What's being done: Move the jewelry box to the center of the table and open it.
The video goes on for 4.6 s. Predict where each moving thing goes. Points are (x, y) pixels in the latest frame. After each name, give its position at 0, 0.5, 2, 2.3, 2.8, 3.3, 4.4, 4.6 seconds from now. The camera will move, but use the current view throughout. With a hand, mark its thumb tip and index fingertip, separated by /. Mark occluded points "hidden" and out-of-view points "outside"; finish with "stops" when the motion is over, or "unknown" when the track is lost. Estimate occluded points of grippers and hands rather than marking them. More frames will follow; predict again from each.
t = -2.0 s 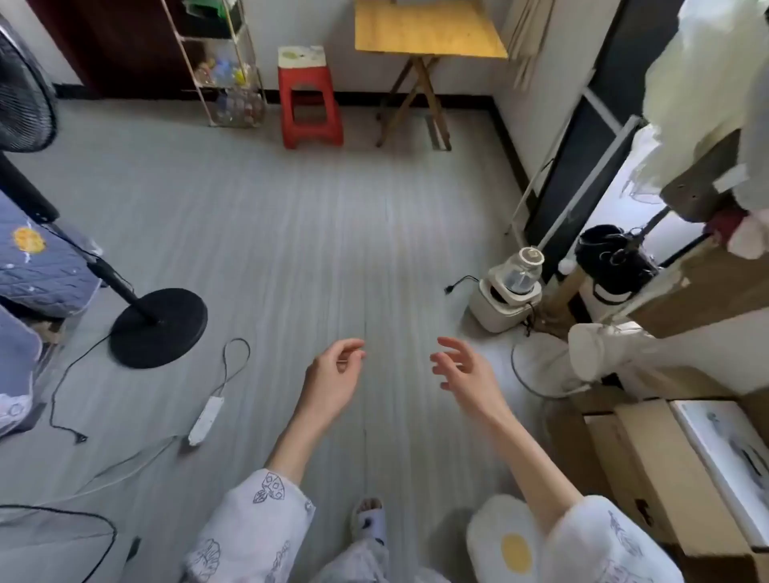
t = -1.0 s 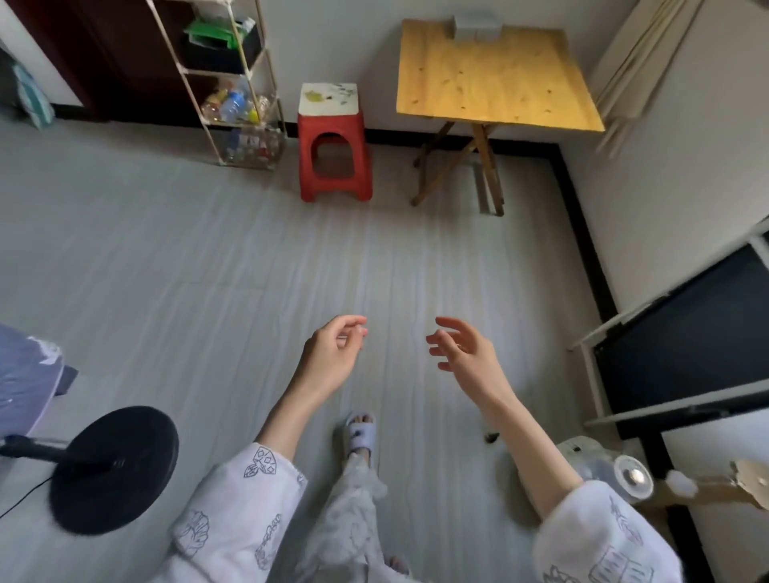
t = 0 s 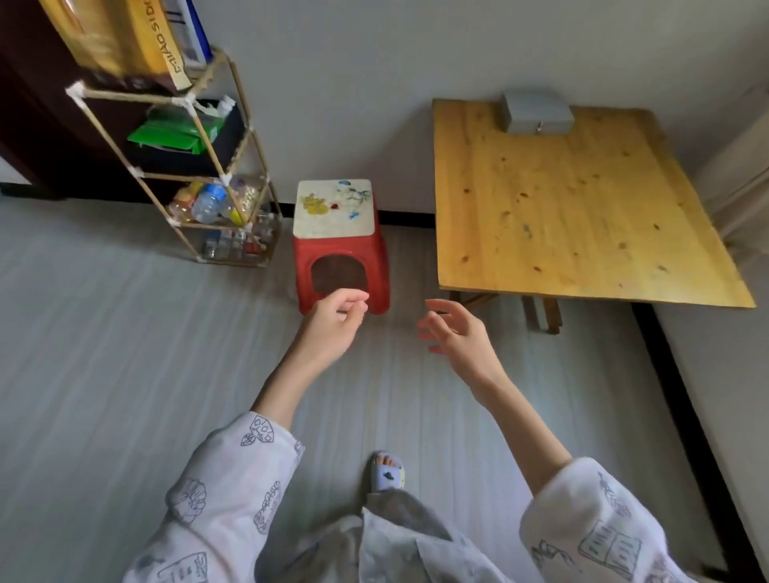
gray jewelry box: (537, 112) (537, 112) (537, 112) (537, 112) (534, 109) (561, 131) (547, 135) (531, 135)
left hand: (360, 303)/(372, 296) (369, 154)/(378, 151) (517, 90)/(521, 97) (518, 100)/(518, 105) (519, 112)/(506, 113) (549, 120)/(549, 115) (520, 146)/(538, 136) (501, 148)/(521, 136)
right hand: (428, 313)/(422, 301) (414, 166)/(410, 165) (542, 94)/(540, 99) (541, 101)/(541, 109) (558, 116)/(577, 117) (555, 147)/(564, 158) (531, 155)/(552, 148) (515, 155)/(533, 149)

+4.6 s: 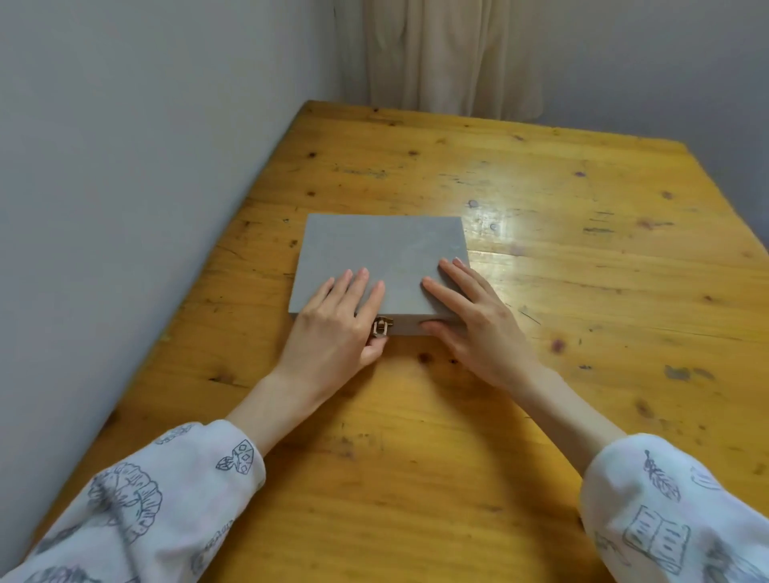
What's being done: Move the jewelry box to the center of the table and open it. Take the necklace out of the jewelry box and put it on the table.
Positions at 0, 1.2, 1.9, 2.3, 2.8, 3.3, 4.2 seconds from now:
gray jewelry box: (381, 270) (387, 330) (392, 300) (394, 289) stops
reddish-brown braided cord necklace: hidden hidden (454, 209) (454, 209) (454, 209) (454, 209) (459, 194)
left hand: (369, 348)/(366, 292) (349, 382)/(284, 304) (310, 231)/(295, 201) (316, 224)/(295, 171) (338, 298)/(306, 256) (333, 314)/(304, 276) (330, 314)/(303, 278)
right hand: (424, 324)/(425, 281) (435, 387)/(475, 312) (472, 238)/(495, 200) (461, 227)/(487, 189) (441, 306)/(463, 262) (475, 233)/(481, 220) (472, 128)/(459, 129)

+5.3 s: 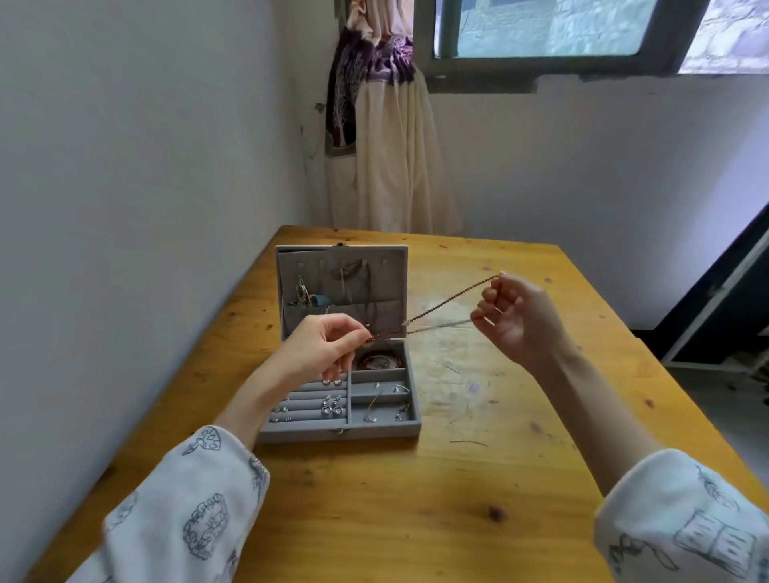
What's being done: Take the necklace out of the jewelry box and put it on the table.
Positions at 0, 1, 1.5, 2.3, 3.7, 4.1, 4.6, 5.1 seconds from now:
reddish-brown braided cord necklace: (441, 315) (520, 333) (502, 321) (513, 319) (508, 322) stops
dark cord necklace with round white pendant: (359, 286) (359, 286) (359, 286) (359, 286) (368, 280) (365, 293) (370, 319) (399, 288)
left hand: (368, 332)/(373, 337) (467, 303)/(469, 324) (451, 300)/(443, 291) (459, 316)/(473, 300) (341, 366)/(338, 337) (336, 357)/(331, 331) (343, 315)/(347, 315) (371, 282)/(379, 296)
right hand: (491, 278)/(495, 286) (567, 325)/(566, 330) (553, 312)/(551, 304) (531, 332)/(527, 319) (369, 256)/(366, 256) (367, 280)/(362, 283) (379, 323)/(374, 325) (423, 288)/(417, 302)

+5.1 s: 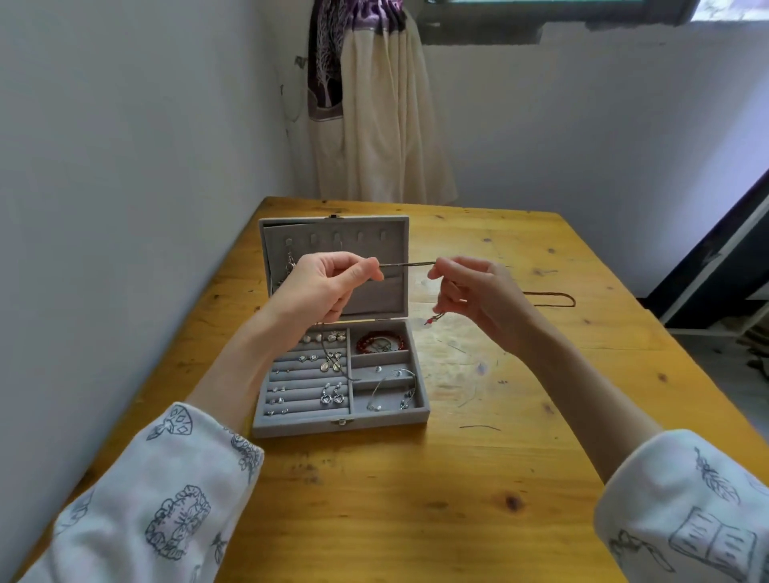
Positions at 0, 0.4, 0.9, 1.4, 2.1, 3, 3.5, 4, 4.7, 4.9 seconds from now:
dark cord necklace with round white pendant: (406, 264) (427, 305) (529, 317) (513, 316) stops
thin chain necklace with small white charms: (340, 256) (340, 256) (340, 256) (340, 256) (340, 256) (341, 257) (341, 253) (326, 247) (403, 335) (460, 352)
left hand: (375, 258)/(383, 275) (369, 296)/(374, 306) (454, 289)/(458, 303) (427, 299)/(430, 293) (415, 337)/(420, 319) (328, 351)/(322, 325) (324, 350)/(320, 323) (320, 262)/(302, 224) (377, 318)/(380, 325) (421, 339)/(424, 343)
right hand: (432, 263)/(426, 280) (506, 316)/(499, 331) (616, 315)/(612, 315) (591, 315)/(584, 313) (500, 337)/(497, 320) (344, 253)/(351, 257) (342, 228)/(342, 232) (327, 213)/(330, 219) (429, 357)/(429, 365) (496, 369)/(485, 370)

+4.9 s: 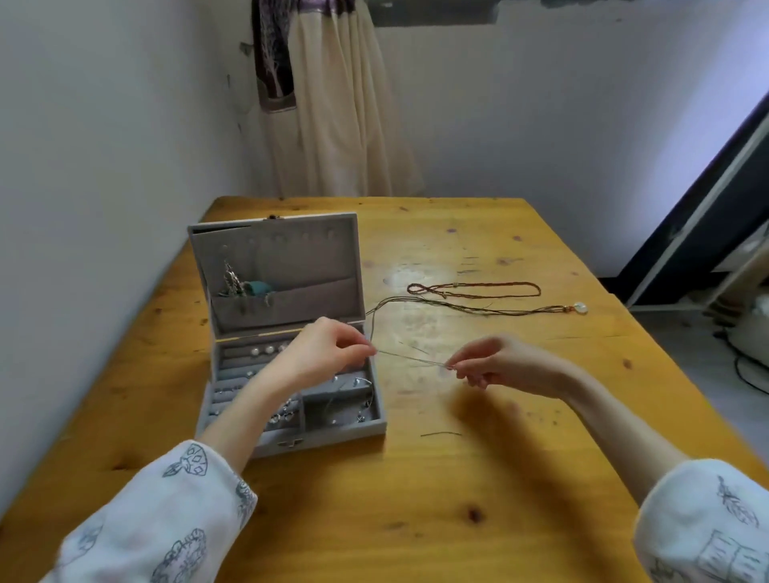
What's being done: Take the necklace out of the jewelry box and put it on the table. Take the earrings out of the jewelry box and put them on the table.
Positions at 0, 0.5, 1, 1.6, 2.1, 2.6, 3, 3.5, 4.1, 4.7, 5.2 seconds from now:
thin chain necklace with small white charms: (415, 358) (481, 329) (475, 325) stops
thin chain necklace with fishtail pendant: hidden hidden hidden hidden hidden (265, 265) (263, 226) (289, 227) (467, 347) (484, 343) (487, 343)
left hand: (375, 346)/(379, 349) (439, 324)/(440, 326) (428, 316)/(426, 309) (364, 345)/(373, 326) (228, 285)/(235, 270) (237, 257)/(237, 243) (254, 230)/(249, 222) (260, 245)/(268, 248) (423, 345)/(411, 352) (435, 336)/(432, 336) (368, 357)/(373, 340)
right hand: (457, 371)/(446, 373) (528, 327)/(525, 327) (526, 321)/(522, 314) (461, 331)/(458, 319) (295, 277)/(292, 276) (266, 253)/(266, 257) (254, 209)/(247, 213) (314, 211)/(314, 222) (518, 339)/(511, 339) (541, 338)/(536, 340) (424, 363)/(418, 340)

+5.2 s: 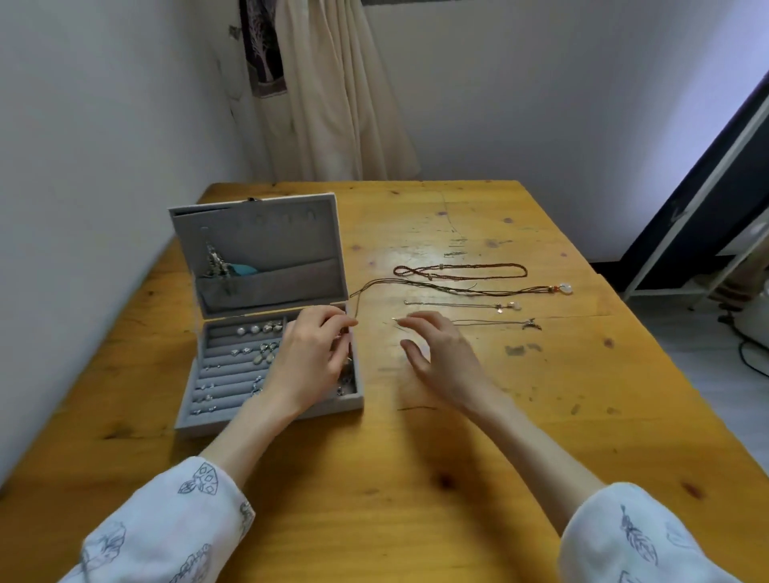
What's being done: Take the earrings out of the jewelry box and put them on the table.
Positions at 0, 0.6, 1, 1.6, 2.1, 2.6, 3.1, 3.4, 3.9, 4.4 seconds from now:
blue feather dangle earring: (217, 263) (217, 263) (217, 263) (196, 207) (207, 193) (205, 346) (161, 430) (161, 448) (161, 470) (157, 479)
blue feather dangle earring: hidden hidden hidden hidden hidden (234, 357) (212, 465) (261, 489) (262, 502) (243, 501)
left hand: (346, 334)/(353, 318) (249, 346)/(239, 312) (240, 307)/(228, 281) (213, 200)/(196, 205) (202, 159)/(201, 164) (242, 322)/(237, 322) (195, 387)/(207, 387) (182, 400)/(197, 402) (164, 432)/(175, 432) (159, 434)/(164, 437)
right hand: (401, 341)/(397, 318) (279, 366)/(285, 326) (273, 316)/(275, 285) (275, 307)/(276, 274) (273, 308)/(275, 275) (247, 296)/(234, 313) (202, 379)/(195, 375) (252, 429)/(240, 434) (263, 522)/(232, 500) (233, 512)/(230, 507)

